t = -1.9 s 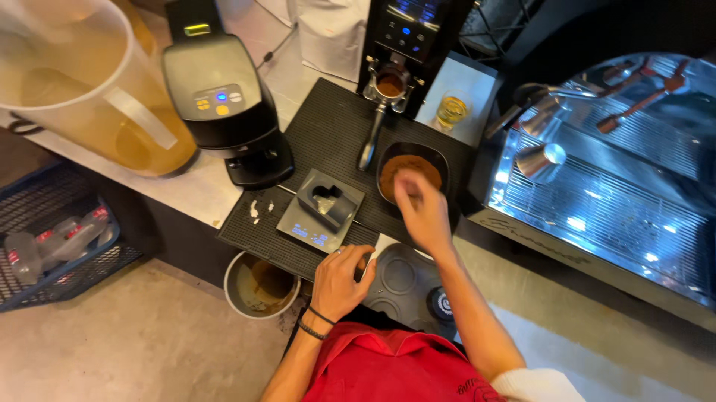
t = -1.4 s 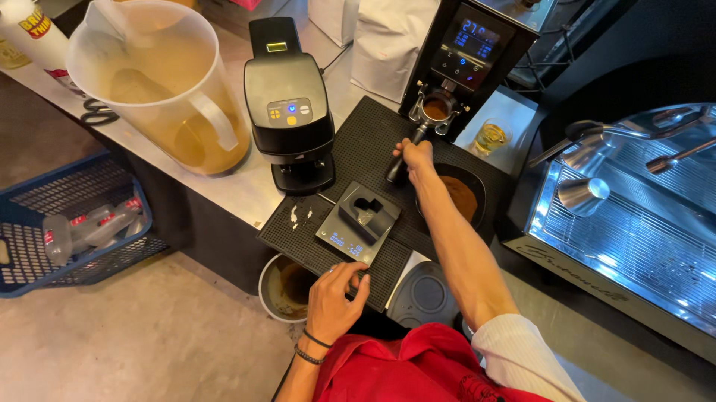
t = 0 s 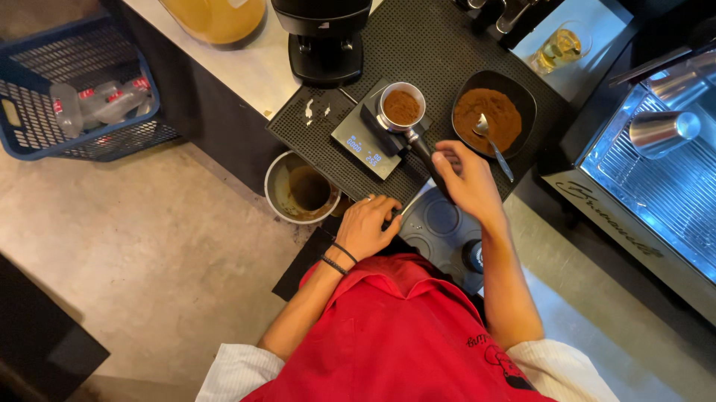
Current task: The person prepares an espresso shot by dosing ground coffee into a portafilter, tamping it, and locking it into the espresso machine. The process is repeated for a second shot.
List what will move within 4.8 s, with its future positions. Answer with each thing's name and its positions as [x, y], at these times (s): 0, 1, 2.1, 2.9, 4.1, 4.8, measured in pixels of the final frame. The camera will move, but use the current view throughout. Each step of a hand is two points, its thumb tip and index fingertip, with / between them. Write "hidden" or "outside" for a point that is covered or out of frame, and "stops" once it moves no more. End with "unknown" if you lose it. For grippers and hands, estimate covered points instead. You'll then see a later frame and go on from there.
metal spoon: [492, 145] [499, 144] [512, 135] [506, 136] [447, 118] [449, 102]
left hand: [400, 218]/[398, 210] [401, 214]/[396, 212] [423, 209]/[420, 204] [419, 212]/[418, 207] [411, 218]/[409, 210] [411, 217]/[410, 210]
right hand: [434, 157]/[436, 147] [506, 161]/[516, 157] [523, 136]/[512, 133] [517, 136]/[503, 136] [451, 121]/[443, 113] [463, 93]/[447, 98]

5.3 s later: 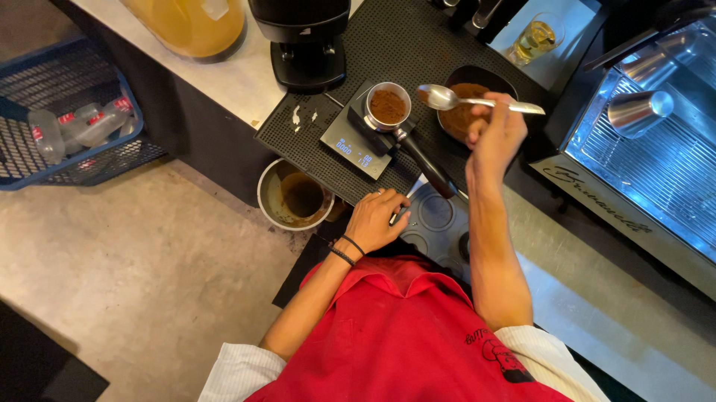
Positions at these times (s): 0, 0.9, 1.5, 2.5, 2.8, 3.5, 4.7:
black-handled portafilter: [402, 134] [402, 134] [402, 134] [402, 134] [402, 134] [402, 134] [429, 186]
metal spoon: [475, 102] [448, 97] [436, 93] [433, 89] [444, 88] [497, 129] [496, 143]
metal dosing ring: [387, 104] [387, 104] [387, 104] [387, 104] [387, 104] [387, 104] [437, 152]
left hand: [407, 216]/[406, 209] [405, 208]/[402, 205] [394, 210]/[391, 206] [398, 211]/[396, 208] [396, 212]/[394, 208] [421, 215]/[420, 210] [408, 222]/[408, 225]
right hand: [504, 100]/[486, 96] [466, 88]/[447, 96] [458, 80]/[438, 91] [452, 77]/[433, 87] [469, 77]/[446, 82] [499, 140]/[494, 132] [419, 218]/[415, 231]

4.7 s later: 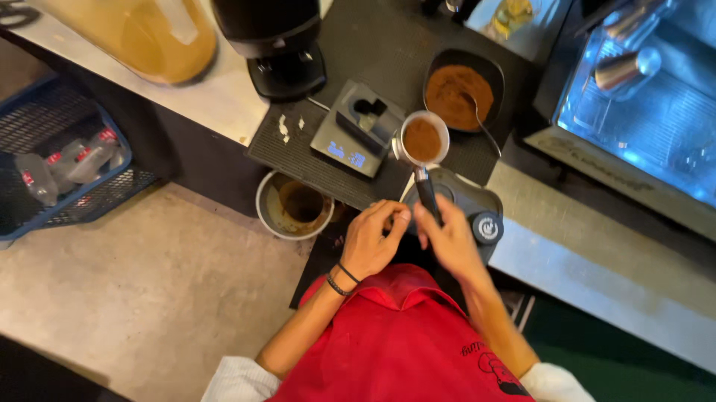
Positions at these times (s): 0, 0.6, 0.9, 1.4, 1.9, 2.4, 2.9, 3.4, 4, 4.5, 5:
black-handled portafilter: [422, 173] [409, 249] [405, 254] [411, 254] [409, 251] [409, 251] [411, 253] [409, 253] [408, 251] [423, 256] [309, 105]
metal dosing ring: [424, 138] [416, 225] [426, 233] [427, 235] [441, 194] stops
round black coffee distributor: [487, 228] [487, 228] [487, 228] [487, 228] [487, 228] [474, 231] [433, 236] [433, 239] [480, 211] stops
left hand: [406, 213]/[407, 216] [413, 255]/[415, 278] [407, 257]/[409, 277] [411, 259]/[413, 280] [408, 256]/[409, 274] [405, 257]/[409, 273] [407, 259]/[411, 275] [407, 257]/[409, 272] [407, 258]/[415, 269] [423, 265]/[432, 271] [322, 217]/[338, 216]
right hand: [417, 206]/[414, 220] [419, 296]/[416, 307] [415, 252]/[436, 216] [415, 252]/[441, 219] [425, 210]/[455, 184] [453, 242]/[471, 207] [435, 267]/[417, 219] [415, 272]/[421, 221] [468, 232]/[483, 203] [422, 281]/[422, 287] [306, 135]/[312, 145]

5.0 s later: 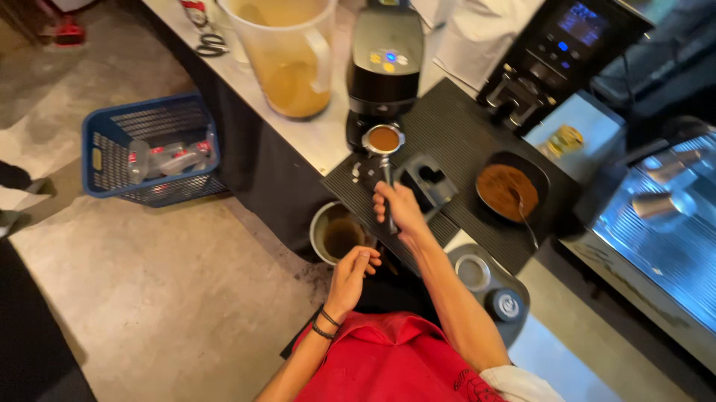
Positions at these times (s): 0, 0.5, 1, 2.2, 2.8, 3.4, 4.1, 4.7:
black-handled portafilter: [385, 163] [373, 127] [376, 129] [543, 372] [614, 385] [602, 393] [617, 389] outside
left hand: [365, 252]/[377, 256] [343, 200]/[349, 199] [347, 205]/[354, 203] [580, 376]/[564, 346] [603, 325]/[594, 334] [573, 358]/[580, 320] [602, 322]/[614, 318] outside
right hand: [376, 182]/[378, 191] [363, 129]/[363, 135] [366, 129]/[364, 135] [527, 385]/[513, 372] outside/[581, 400] outside outside outside

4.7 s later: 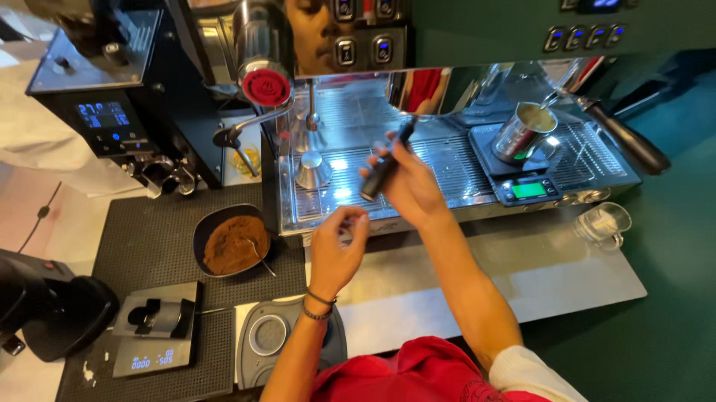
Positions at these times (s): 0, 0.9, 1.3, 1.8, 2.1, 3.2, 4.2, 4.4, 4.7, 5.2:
black-handled portafilter: [403, 136] [463, 130] stops
black-handled portafilter: [604, 117] [604, 117] [604, 117] [604, 117] [604, 117] [604, 117] [515, 110] [549, 118] [508, 170] [493, 231]
black scale with green display: [515, 170] [515, 170] [515, 170] [514, 167] [500, 168] [398, 181] stops
small steel pitcher: [525, 133] [525, 133] [525, 133] [518, 135] [506, 135] [396, 151] stops
left hand: [365, 219]/[368, 215] [383, 227]/[383, 226] [458, 198]/[459, 196] [507, 207]/[499, 189] [494, 213]/[488, 192] [393, 230]/[372, 206] [493, 227]/[485, 217] [500, 218]/[493, 207] [481, 231]/[472, 225] [399, 287]/[392, 281]
right hand: [394, 142]/[387, 135] [510, 101]/[513, 121] [614, 71]/[641, 16] [529, 201]/[542, 180] [519, 205]/[529, 183] [519, 197]/[515, 194] [505, 107]/[496, 112] [509, 132]/[504, 131] [488, 182]/[479, 186] [488, 263]/[476, 261]

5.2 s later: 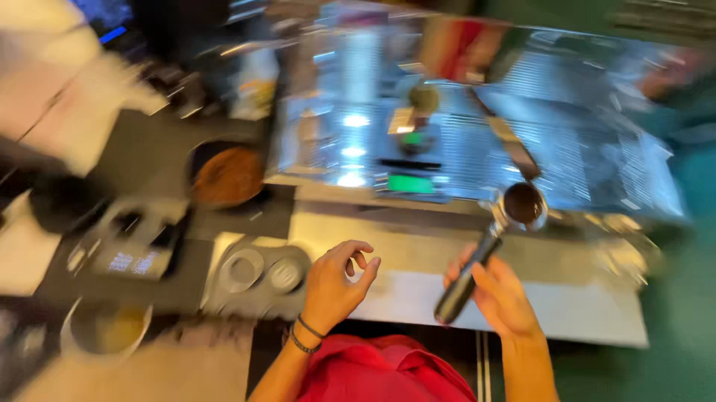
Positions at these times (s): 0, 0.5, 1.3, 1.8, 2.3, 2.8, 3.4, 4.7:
black-handled portafilter: [493, 237] [88, 371] [114, 337] [105, 342] [200, 358] [217, 350] [201, 347] [201, 350]
stained yellow cloth: hidden hidden hidden hidden [219, 349] [216, 335] [189, 339] [221, 334]
left hand: [374, 263]/[370, 254] [169, 395]/[172, 392] [216, 304]/[221, 300] [221, 324]/[225, 324] [207, 341]/[213, 340] [210, 343]/[219, 325] [211, 345]/[207, 330] [206, 329]/[218, 324]
right hand: [476, 268]/[466, 261] [121, 393]/[112, 385] [138, 353]/[135, 326] [129, 355]/[126, 336] [218, 367]/[217, 358] [227, 355]/[227, 345] [210, 355]/[214, 343] [211, 355]/[211, 345]

